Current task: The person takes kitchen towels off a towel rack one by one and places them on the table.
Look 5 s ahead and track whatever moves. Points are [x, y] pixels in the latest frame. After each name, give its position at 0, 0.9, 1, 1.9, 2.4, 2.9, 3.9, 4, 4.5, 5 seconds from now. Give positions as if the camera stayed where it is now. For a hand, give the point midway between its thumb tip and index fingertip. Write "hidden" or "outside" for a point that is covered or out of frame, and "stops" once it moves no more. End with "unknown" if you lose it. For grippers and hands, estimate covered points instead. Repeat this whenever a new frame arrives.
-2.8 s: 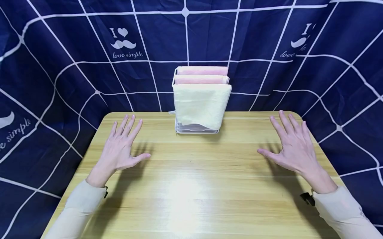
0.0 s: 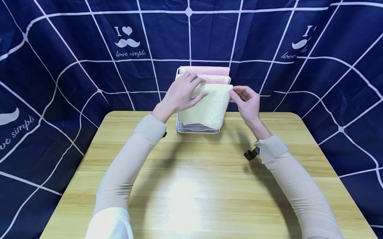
pale yellow kitchen towel: [203, 106] [204, 105] [204, 105] [204, 100] [203, 101] [202, 106] [183, 115] [180, 119] [162, 131] [148, 141]
left hand: [212, 87] [212, 87] [212, 87] [211, 81] [209, 82] [206, 87] [182, 98] [179, 101] [159, 117] [145, 128]

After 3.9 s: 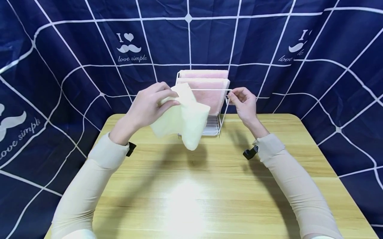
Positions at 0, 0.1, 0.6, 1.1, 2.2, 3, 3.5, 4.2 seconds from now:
pale yellow kitchen towel: [184, 117] [182, 120] [163, 133] [149, 141] [126, 168] [130, 164] [136, 159] [138, 157]
left hand: [183, 100] [180, 103] [161, 119] [147, 130] [123, 158] [129, 152] [139, 144] [145, 143]

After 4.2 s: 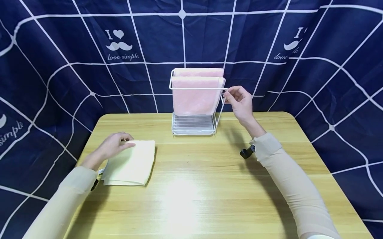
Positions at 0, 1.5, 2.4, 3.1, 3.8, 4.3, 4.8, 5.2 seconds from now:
pale yellow kitchen towel: [130, 163] [141, 176] stops
left hand: [138, 145] [140, 136] [164, 102] [189, 82] [199, 75] [204, 77] [205, 80] [204, 80]

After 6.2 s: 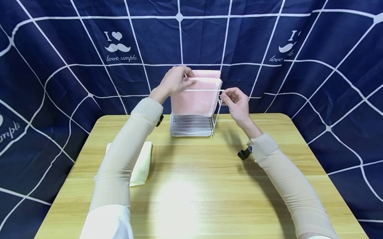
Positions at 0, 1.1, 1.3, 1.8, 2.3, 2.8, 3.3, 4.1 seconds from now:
pink kitchen towel: [194, 96] [193, 92] [193, 90] [194, 86] [193, 80] [190, 76] [179, 76] [159, 97]
left hand: [200, 80] [197, 73] [196, 72] [196, 69] [192, 64] [186, 59] [172, 56] [154, 74]

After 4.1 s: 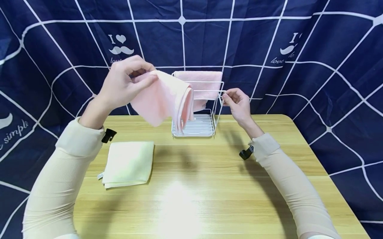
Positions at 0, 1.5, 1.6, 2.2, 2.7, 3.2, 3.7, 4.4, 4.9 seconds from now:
pink kitchen towel: [165, 98] [172, 150] [171, 153] [171, 171] [172, 178] [172, 170] [174, 166] stops
left hand: [159, 75] [171, 137] [170, 140] [170, 160] [173, 166] [174, 154] [179, 147] [184, 148] [183, 148]

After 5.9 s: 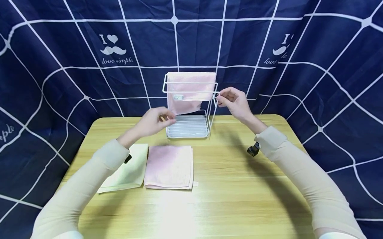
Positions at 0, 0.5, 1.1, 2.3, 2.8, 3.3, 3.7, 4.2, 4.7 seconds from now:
left hand: [180, 121] [190, 89] [193, 70] [188, 74] [190, 72] [190, 72] [189, 75] [187, 75] [189, 66]

